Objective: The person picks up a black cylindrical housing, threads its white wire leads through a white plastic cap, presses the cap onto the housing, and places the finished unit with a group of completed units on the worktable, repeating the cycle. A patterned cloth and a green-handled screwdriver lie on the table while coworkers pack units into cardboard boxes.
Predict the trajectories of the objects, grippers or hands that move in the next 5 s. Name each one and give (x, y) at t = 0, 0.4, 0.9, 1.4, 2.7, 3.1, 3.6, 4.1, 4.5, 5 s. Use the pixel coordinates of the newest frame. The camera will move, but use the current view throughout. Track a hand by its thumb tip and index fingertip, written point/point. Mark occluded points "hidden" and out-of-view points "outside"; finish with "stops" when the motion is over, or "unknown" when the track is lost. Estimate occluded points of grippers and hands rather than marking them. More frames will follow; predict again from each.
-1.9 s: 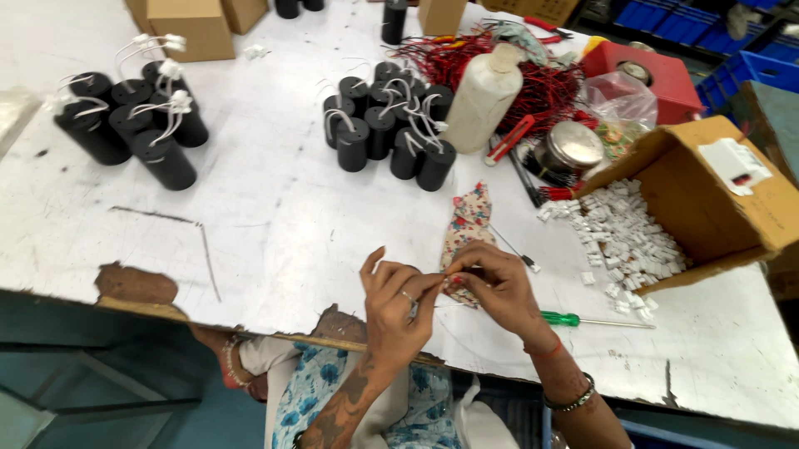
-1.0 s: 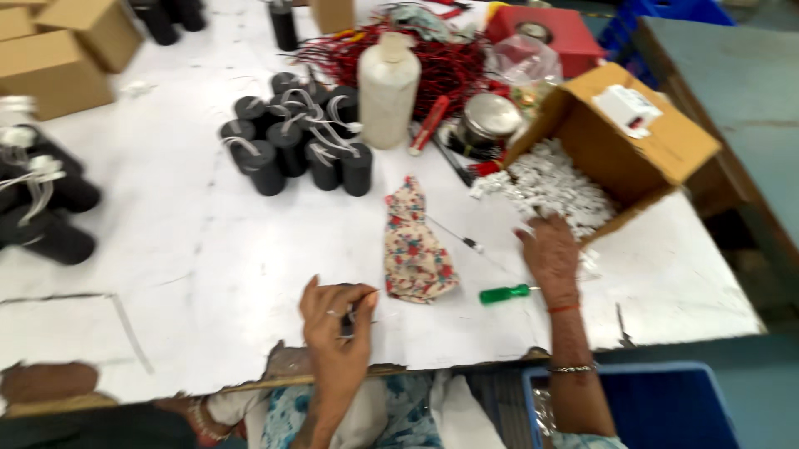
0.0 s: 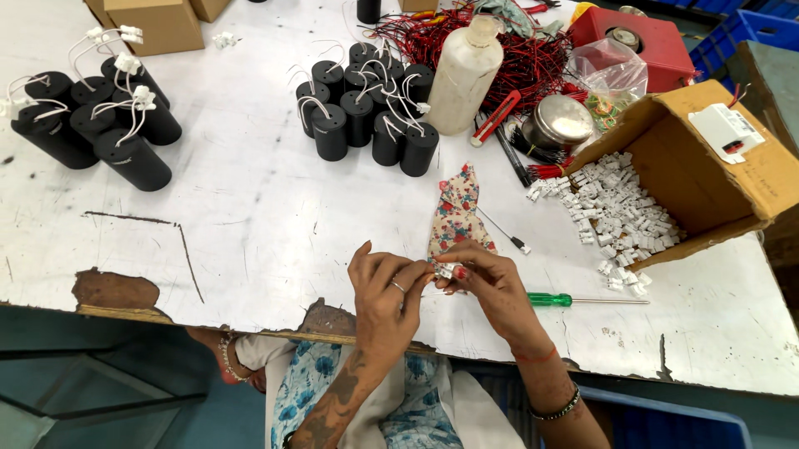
black cylindrical housing with white leads: (395, 283) (393, 277) (391, 269) (392, 269) (369, 287) (380, 278) (391, 273) (391, 279) stops
small white plastic connector cap: (446, 269) (455, 270) (453, 272) (448, 269) (440, 278) (437, 298) (446, 295) (451, 295) stops
left hand: (426, 276)/(426, 266) (424, 282)/(432, 268) (430, 286)/(432, 271) (425, 283)/(429, 271) (366, 295)/(370, 289) (402, 303)/(407, 296) (424, 298)/(430, 293) (431, 304)/(437, 297) (434, 307)/(439, 301) (415, 322)/(380, 256)
right hand: (458, 271)/(442, 259) (460, 280)/(446, 261) (455, 282)/(445, 266) (462, 283)/(438, 266) (432, 287)/(426, 271) (429, 306)/(422, 290) (450, 299)/(442, 286) (455, 297)/(447, 288) (451, 306)/(447, 294) (497, 274)/(494, 255)

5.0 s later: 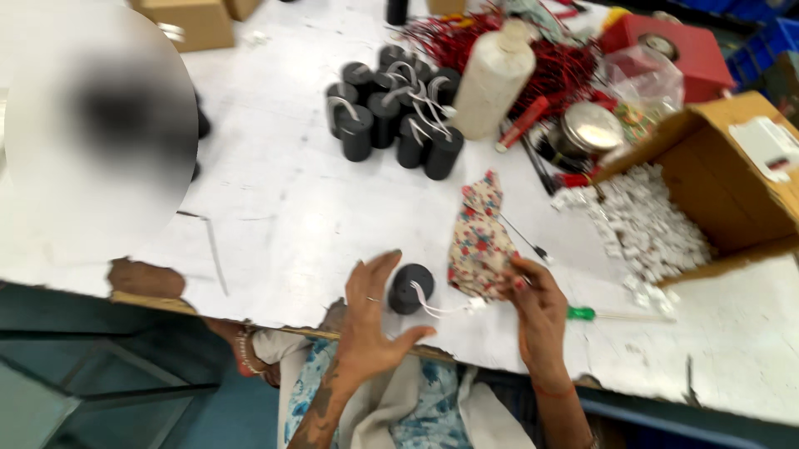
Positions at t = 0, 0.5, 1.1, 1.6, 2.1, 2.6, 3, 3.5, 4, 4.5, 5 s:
black cylindrical housing with white leads: (411, 288) (291, 220) (194, 137) (187, 124) stops
black cylindrical housing with white leads: (356, 132) (356, 132) (356, 132) (356, 132) (350, 142) (366, 242) (376, 245) (401, 259) (402, 284) (389, 298) (414, 270)
floral patterned cloth: (482, 242) (482, 242) (482, 242) (482, 242) (482, 242) (470, 240) (479, 244) (487, 228) (407, 243) (406, 250) (439, 222)
small white plastic connector cap: (476, 303) (339, 190) (229, 95) (217, 73) stops
left hand: (432, 326)/(400, 259) (319, 229)/(278, 202) (233, 134)/(163, 111) (280, 123)/(249, 118) (376, 140)/(333, 127) (385, 259)/(334, 200) (370, 267)/(350, 215) (401, 280)/(378, 236) (412, 302)/(392, 261) (405, 303)/(390, 277) (408, 299)/(391, 254)
right hand: (516, 282)/(513, 263) (484, 290)/(482, 280) (466, 279)/(464, 271) (474, 300)/(469, 289) (478, 297)/(475, 283) (478, 255)/(501, 235) (477, 248)/(486, 233) (477, 250)/(487, 235) (428, 275)/(410, 251) (408, 280)/(397, 254) (452, 265)/(452, 243)

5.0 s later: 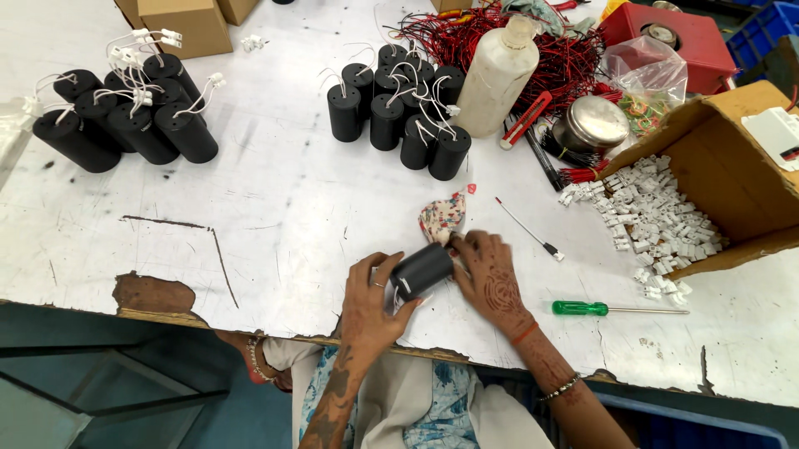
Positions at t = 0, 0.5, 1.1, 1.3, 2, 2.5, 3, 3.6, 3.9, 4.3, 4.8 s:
black cylindrical housing with white leads: (421, 271) (413, 271) (399, 286) (400, 284) (419, 302) (381, 291) (347, 263) (373, 261) (380, 257) (391, 256) (387, 271)
floral patterned cloth: (443, 222) (375, 254) (383, 238) (394, 237) (461, 261) (472, 255) (454, 228) stops
left hand: (415, 300)/(397, 255) (417, 302)/(395, 271) (413, 305)/(389, 264) (413, 300)/(383, 269) (394, 290)/(419, 303) (392, 302)/(367, 261) (364, 257)/(323, 239) (361, 286)/(383, 265) (375, 287)/(398, 272) (407, 276)/(404, 252) (415, 265)/(406, 263)
right hand: (457, 264)/(456, 241) (419, 277)/(420, 266) (413, 262)/(404, 250) (417, 261)/(408, 249) (461, 294)/(451, 274) (482, 231)/(461, 225) (534, 253)/(543, 241) (530, 263)/(529, 241) (526, 256)/(529, 242) (533, 251)/(536, 241) (461, 276)/(464, 253)

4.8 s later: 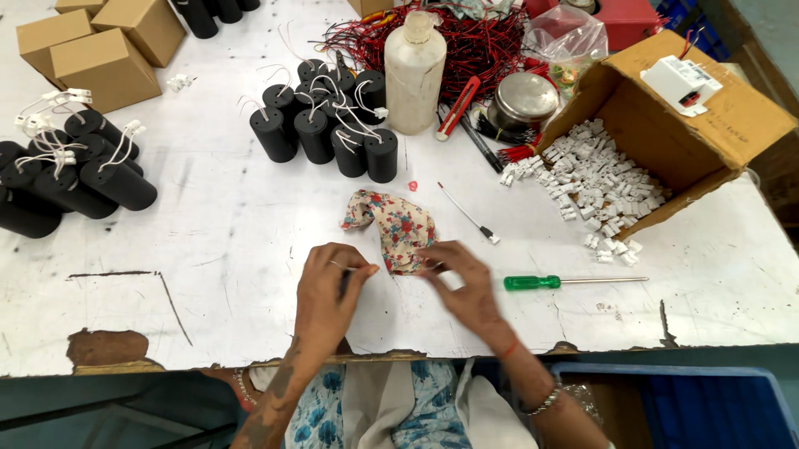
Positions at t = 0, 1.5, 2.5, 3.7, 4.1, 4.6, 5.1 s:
black cylindrical housing with white leads: (343, 282) (347, 265) (352, 278) (372, 281) (382, 283) hidden hidden
left hand: (371, 271)/(362, 270) (372, 267)/(372, 255) (371, 275)/(371, 271) (401, 275)/(398, 269) (408, 278)/(402, 271) (405, 276)/(403, 269) (403, 266)/(403, 258)
right hand: (422, 273)/(419, 250) (396, 260)/(390, 255) (580, 244)/(588, 234) (435, 272)/(417, 260) (431, 276)/(419, 260) (424, 272)/(421, 249) (435, 260)/(427, 245)

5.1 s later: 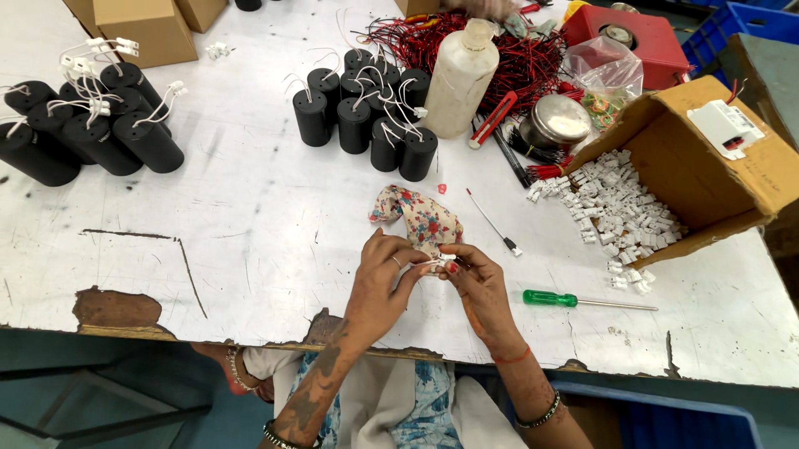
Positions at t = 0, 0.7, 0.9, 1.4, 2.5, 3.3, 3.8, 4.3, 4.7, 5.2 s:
black cylindrical housing with white leads: hidden hidden hidden hidden (375, 253) (182, 118) (194, 117) stops
black cylindrical housing with white leads: (312, 117) (312, 117) (312, 117) (312, 117) (312, 117) (312, 117) (307, 115) (304, 211) (341, 254) (377, 266)
floral patterned cloth: (422, 217) (422, 217) (422, 217) (422, 217) (422, 217) (422, 217) (422, 217) (422, 217) (412, 225) (469, 225)
small white plastic connector cap: (446, 261) (439, 267) (439, 267) (440, 268) (432, 258) (304, 148) (219, 74) stops
left hand: (422, 266)/(423, 258) (422, 268)/(423, 264) (421, 270)/(421, 267) (426, 270)/(423, 268) (387, 269)/(367, 227) (205, 118)/(125, 85) (338, 119)/(286, 90) (327, 222)/(291, 195) (360, 269)/(330, 238) (389, 274)/(354, 241)
right hand: (449, 265)/(443, 250) (448, 269)/(438, 258) (443, 269)/(435, 258) (438, 274)/(434, 264) (468, 286)/(463, 276) (447, 296)/(440, 287) (442, 293)/(436, 285) (448, 272)/(442, 261) (420, 237)/(411, 212) (482, 224)/(485, 211)

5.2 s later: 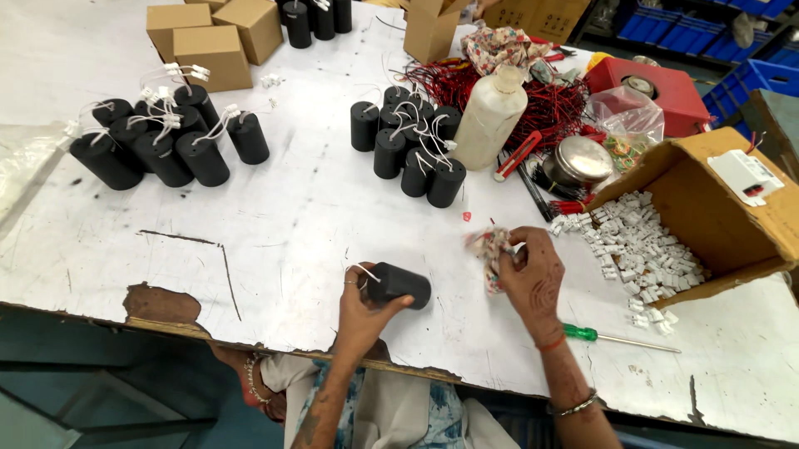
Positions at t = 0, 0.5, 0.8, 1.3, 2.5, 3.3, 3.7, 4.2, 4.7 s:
black cylindrical housing with white leads: (399, 287) (409, 307) (434, 302) (429, 307) (440, 316) (416, 339) (448, 324) (457, 356) (463, 330)
floral patterned cloth: (491, 253) (426, 271) (427, 270) (456, 263) (462, 274) (440, 289) (466, 284) (505, 329) (485, 311)
left hand: (409, 297)/(377, 262) (416, 333)/(404, 285) (419, 328)/(408, 293) (433, 333)/(413, 296) (437, 338)/(417, 295) (427, 350)/(416, 310) (428, 353)/(425, 314) (430, 337)/(450, 352) (433, 359)/(441, 315)
right hand: (502, 254)/(505, 242) (426, 303)/(423, 283) (420, 327)/(414, 288) (448, 304)/(434, 275) (465, 310)/(458, 289) (435, 336)/(426, 309) (482, 299)/(468, 294) (501, 378)/(508, 359) (500, 297)/(482, 290)

